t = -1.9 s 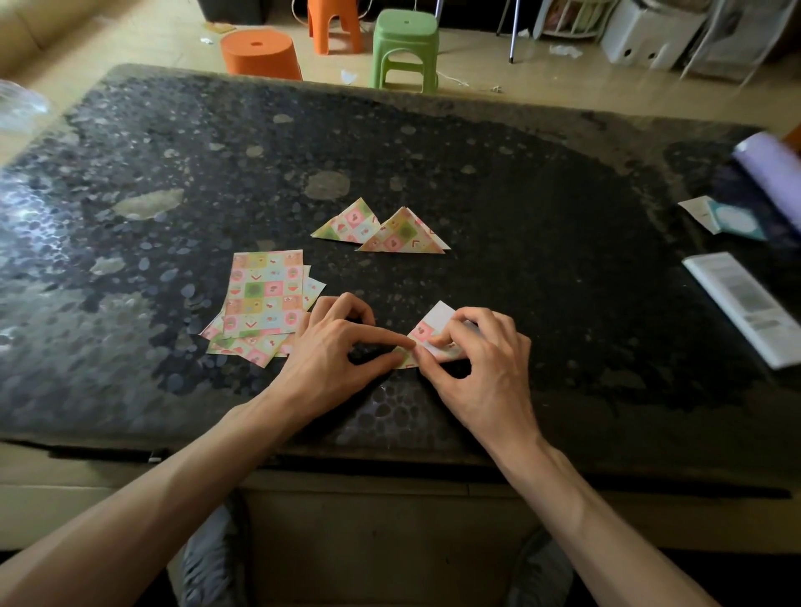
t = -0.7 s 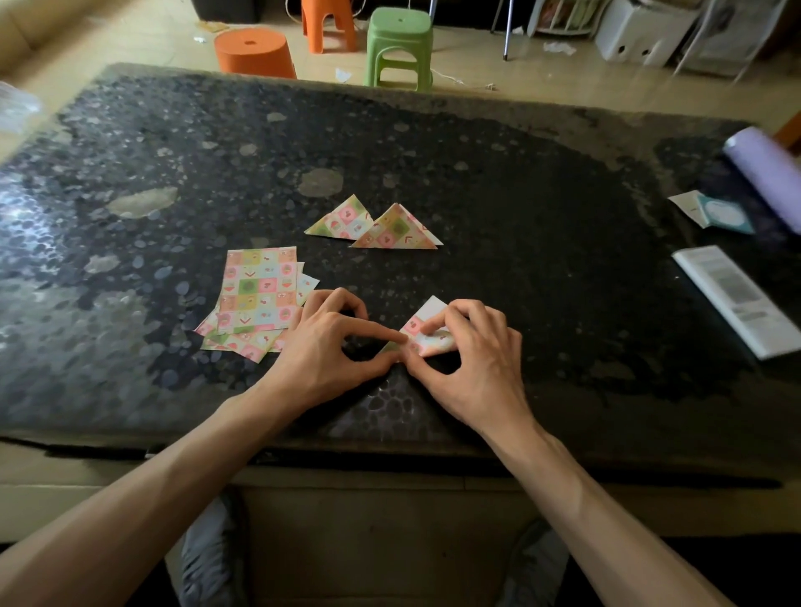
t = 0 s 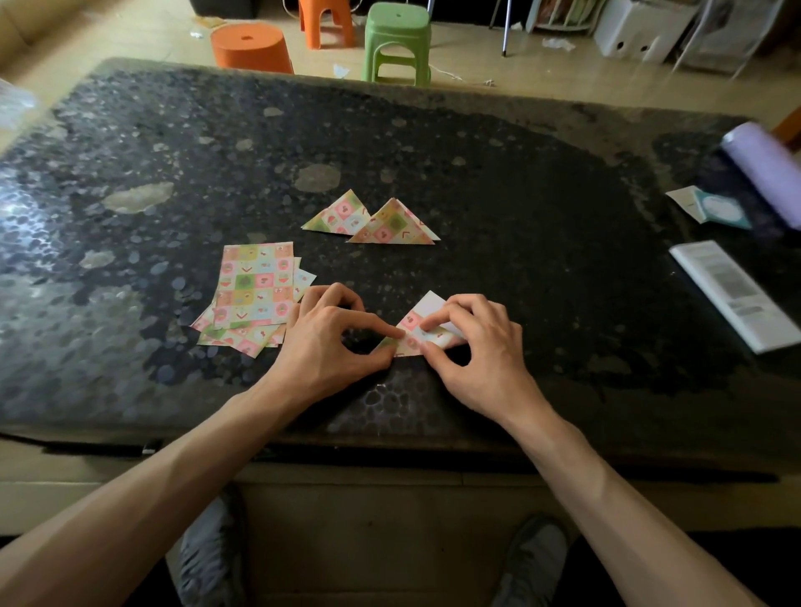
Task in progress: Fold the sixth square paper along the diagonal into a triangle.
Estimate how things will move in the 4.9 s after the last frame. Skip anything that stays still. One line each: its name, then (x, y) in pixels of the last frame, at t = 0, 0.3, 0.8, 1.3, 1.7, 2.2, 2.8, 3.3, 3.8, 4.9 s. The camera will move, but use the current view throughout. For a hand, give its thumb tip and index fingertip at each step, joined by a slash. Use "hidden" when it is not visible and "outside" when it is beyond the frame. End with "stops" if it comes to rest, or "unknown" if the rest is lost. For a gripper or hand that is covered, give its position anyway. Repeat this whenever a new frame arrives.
left hand: (400, 344)/(402, 328) (418, 343)/(402, 329) (417, 343)/(400, 325) (397, 351)/(403, 325) (377, 337)/(386, 314) (411, 346)/(405, 308) (405, 354)/(416, 317) (380, 321)/(398, 304) (387, 324)/(395, 314) (402, 349)/(405, 339)
right hand: (420, 344)/(424, 328) (430, 346)/(426, 313) (454, 346)/(442, 303) (472, 349)/(452, 300) (450, 332)/(459, 297) (425, 349)/(438, 331) (419, 357)/(433, 304) (413, 345)/(439, 274) (437, 342)/(439, 284) (417, 351)/(413, 348)

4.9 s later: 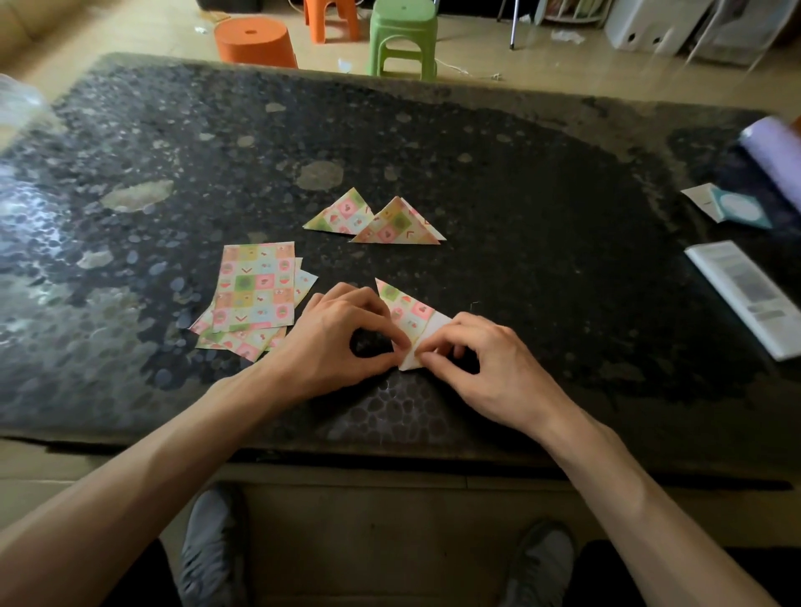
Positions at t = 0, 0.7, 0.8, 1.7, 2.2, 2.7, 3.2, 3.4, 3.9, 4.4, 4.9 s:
right hand: (422, 356)/(418, 353) (415, 348)/(420, 347) (416, 348)/(422, 343) (421, 348)/(432, 346) (420, 345)/(430, 342) (422, 340)/(432, 339) (415, 348)/(428, 345) stops

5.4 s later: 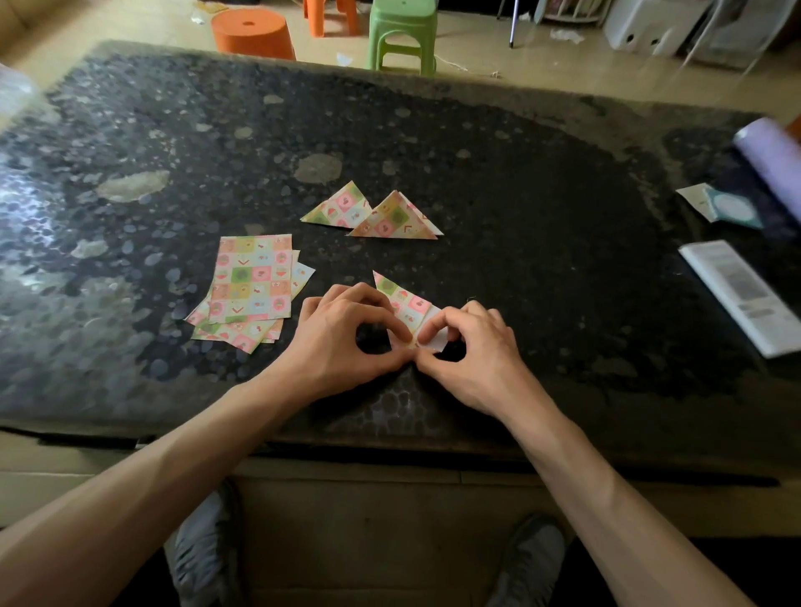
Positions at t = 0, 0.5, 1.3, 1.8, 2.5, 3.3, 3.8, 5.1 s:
pastel patterned origami paper: (413, 317) (414, 319) (417, 328) (410, 333) (400, 331) (401, 320) stops
left hand: (415, 350)/(409, 336) (409, 348)/(407, 339) (408, 360)/(404, 310) (399, 353)/(407, 291) (377, 316)/(367, 262) (374, 333)/(396, 323) (377, 342)/(373, 339) (379, 334)/(365, 332)
right hand: (410, 349)/(423, 339) (428, 349)/(426, 336) (439, 323)/(441, 297) (425, 324)/(421, 312) (405, 366)/(392, 352) (398, 363)/(394, 350) (395, 338)/(401, 341) (410, 315)/(425, 319)

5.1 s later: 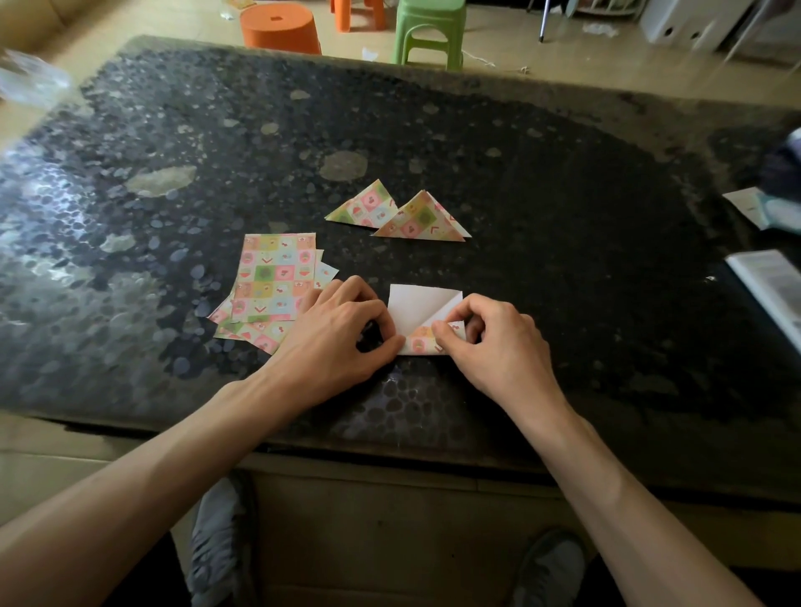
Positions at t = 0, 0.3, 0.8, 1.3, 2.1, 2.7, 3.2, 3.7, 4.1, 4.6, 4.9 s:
left hand: (402, 339)/(388, 335) (404, 341)/(397, 328) (406, 338)/(413, 334) (404, 343)/(414, 332) (405, 342)/(413, 333) (406, 343)/(412, 334) (414, 345)/(412, 333) (420, 344)/(408, 333) (426, 345)/(408, 334) stops
right hand: (435, 320)/(451, 325) (435, 321)/(451, 325) (437, 320)/(451, 325) (421, 329)/(443, 308) (401, 345)/(444, 296) (412, 345)/(443, 295) (415, 344)/(447, 292) (418, 344)/(465, 271) (424, 343)/(466, 270) (430, 349)/(466, 269) (434, 351)/(466, 272)

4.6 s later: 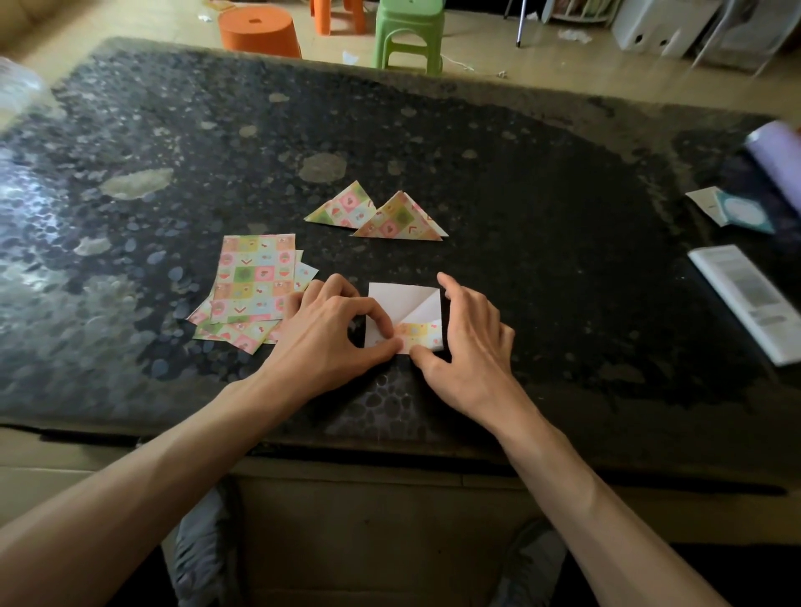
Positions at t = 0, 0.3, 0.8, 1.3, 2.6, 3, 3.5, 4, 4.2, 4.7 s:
pastel patterned origami paper: (405, 319) (406, 320) (406, 320) (406, 319) (441, 316) (409, 324) (403, 329) stops
left hand: (406, 340)/(389, 330) (409, 339)/(388, 331) (411, 342)/(386, 333) (395, 342)/(377, 330) (394, 351)/(416, 324) (405, 340)/(408, 293) (383, 351)/(400, 343) (401, 317)/(388, 327) (398, 317)/(390, 306) (396, 316)/(384, 303)
right hand: (410, 345)/(442, 267) (414, 347)/(443, 270) (432, 350)/(449, 272) (441, 353)/(441, 281) (435, 331)/(434, 292) (413, 361)/(398, 309) (437, 352)/(434, 341) (432, 337)/(434, 337) (427, 332)/(438, 339) (422, 326)/(438, 339)

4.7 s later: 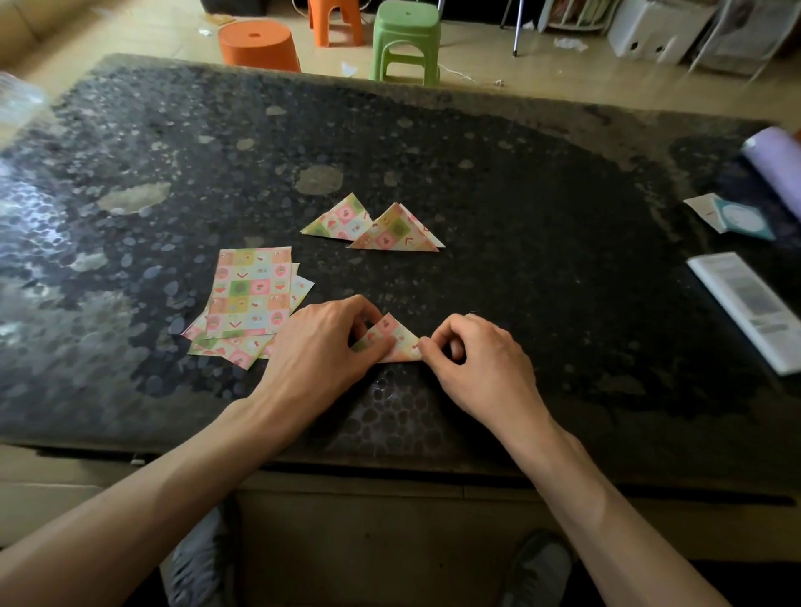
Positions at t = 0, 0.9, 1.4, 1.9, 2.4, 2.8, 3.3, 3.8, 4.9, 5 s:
left hand: (392, 329)/(380, 315) (388, 323)/(392, 313) (388, 332)/(390, 318) (390, 347)/(386, 317) (389, 350)/(385, 319) (385, 350)/(385, 316) (368, 343)/(385, 311) (362, 348)/(386, 312) stops
right hand: (418, 338)/(434, 352) (420, 336)/(435, 349) (419, 341)/(435, 341) (408, 343)/(428, 339) (389, 352)/(425, 339) (393, 354)/(426, 338) (382, 353)/(424, 337) (382, 352)/(424, 336) (363, 355)/(426, 332) (373, 352)/(425, 335)

